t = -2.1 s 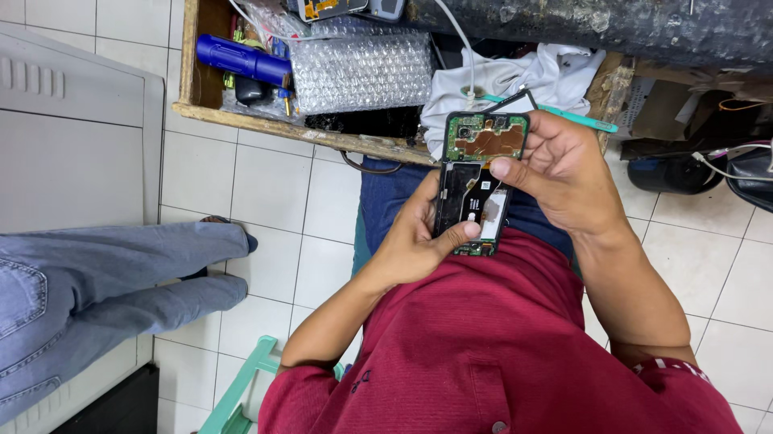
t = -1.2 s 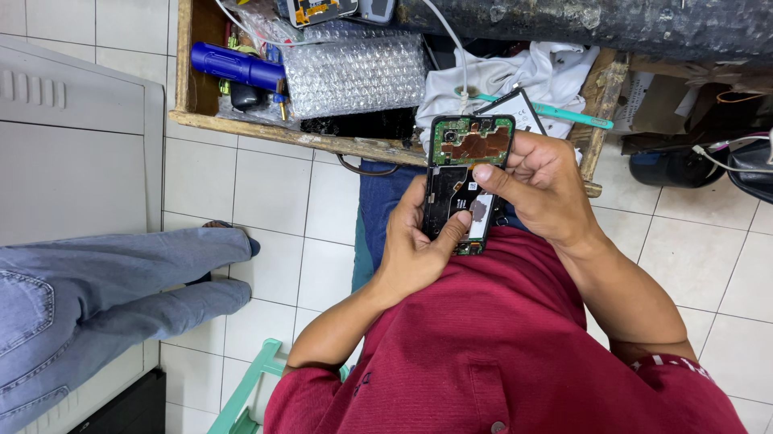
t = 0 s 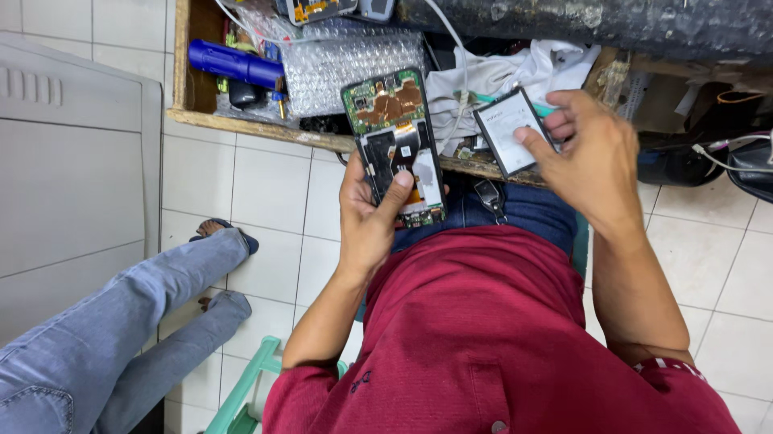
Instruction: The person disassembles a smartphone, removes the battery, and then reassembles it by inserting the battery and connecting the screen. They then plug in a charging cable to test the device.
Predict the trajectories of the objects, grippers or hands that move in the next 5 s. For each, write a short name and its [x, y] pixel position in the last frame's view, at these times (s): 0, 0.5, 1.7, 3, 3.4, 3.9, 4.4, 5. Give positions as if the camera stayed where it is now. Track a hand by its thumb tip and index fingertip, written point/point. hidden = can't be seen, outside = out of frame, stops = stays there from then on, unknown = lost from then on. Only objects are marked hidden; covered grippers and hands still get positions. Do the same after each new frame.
opened smartphone: [395, 149] [427, 142] [444, 145] [451, 153] [445, 147] [454, 142] [470, 171] [459, 185]
phone battery: [513, 133] [534, 155] [439, 169] [445, 172] [437, 166] [444, 165] [455, 194] [451, 210]
left hand: [410, 174]/[400, 146] [407, 163]/[420, 130] [448, 182]/[438, 145] [451, 185]/[447, 138] [440, 179]/[438, 131] [447, 182]/[446, 135] [456, 198]/[455, 177] [458, 188]/[453, 166]
right hand: [523, 127]/[552, 94] [553, 160]/[560, 144] [467, 177]/[488, 149] [471, 181]/[470, 153] [469, 222]/[474, 121] [471, 195]/[475, 133] [476, 192]/[480, 159] [468, 207]/[472, 179]

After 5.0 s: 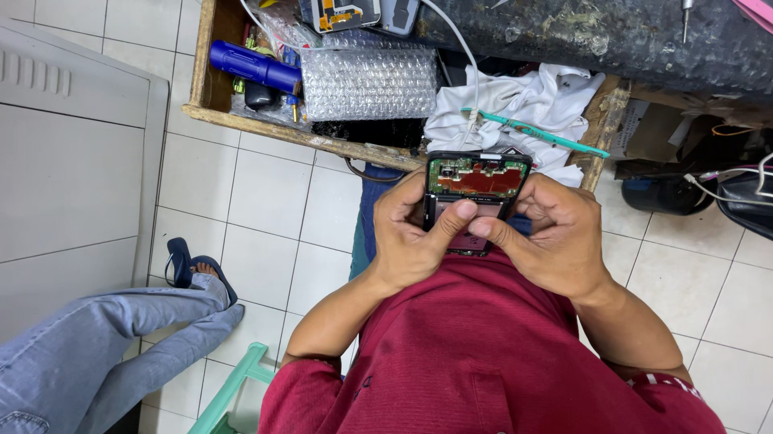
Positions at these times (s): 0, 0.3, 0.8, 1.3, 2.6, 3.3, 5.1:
opened smartphone: [472, 201] [474, 207] [476, 212] [458, 231] [307, 169] [371, 204] [320, 192]
phone battery: [470, 224] [468, 230] [471, 233] [452, 253] [320, 180] [381, 208] [317, 196]
left hand: [472, 204]/[468, 183] [475, 214]/[464, 196] [478, 222]/[465, 206] [397, 249]/[488, 221] [274, 189]/[355, 120] [289, 259]/[320, 153] [313, 219]/[322, 201]
right hand: [479, 223]/[484, 197] [499, 221]/[501, 195] [505, 218]/[508, 203] [496, 213]/[490, 211] [453, 168]/[443, 147] [406, 207]/[387, 92] outside

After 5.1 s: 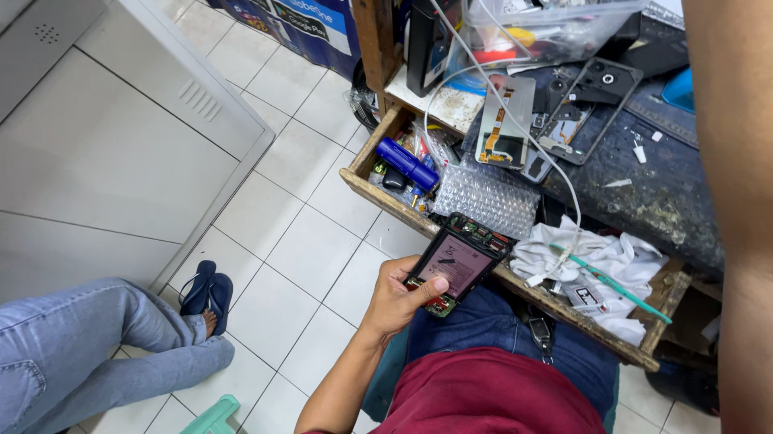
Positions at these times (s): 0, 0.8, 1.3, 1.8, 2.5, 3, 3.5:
opened smartphone: [457, 264] [559, 257] [581, 293] [581, 318] [585, 327] [606, 314] [579, 272]
phone battery: [453, 266] [557, 259] [581, 295] [580, 323] [584, 332] [608, 312] [576, 271]
green rubber band: hidden [707, 201] [659, 306] [702, 324] [612, 337] [590, 313] [588, 333]
left hand: [446, 282]/[452, 272] [542, 275]/[542, 268] [565, 308]/[563, 299] [564, 329]/[559, 313] [569, 336]/[582, 316] [586, 367]/[610, 278] [572, 314]/[564, 240]
right hand: [552, 29]/[556, 11] [702, 232]/[709, 222] [675, 313]/[674, 297] [689, 350]/[707, 314] [627, 375]/[621, 330] [590, 327]/[590, 311] [593, 386]/[622, 315]

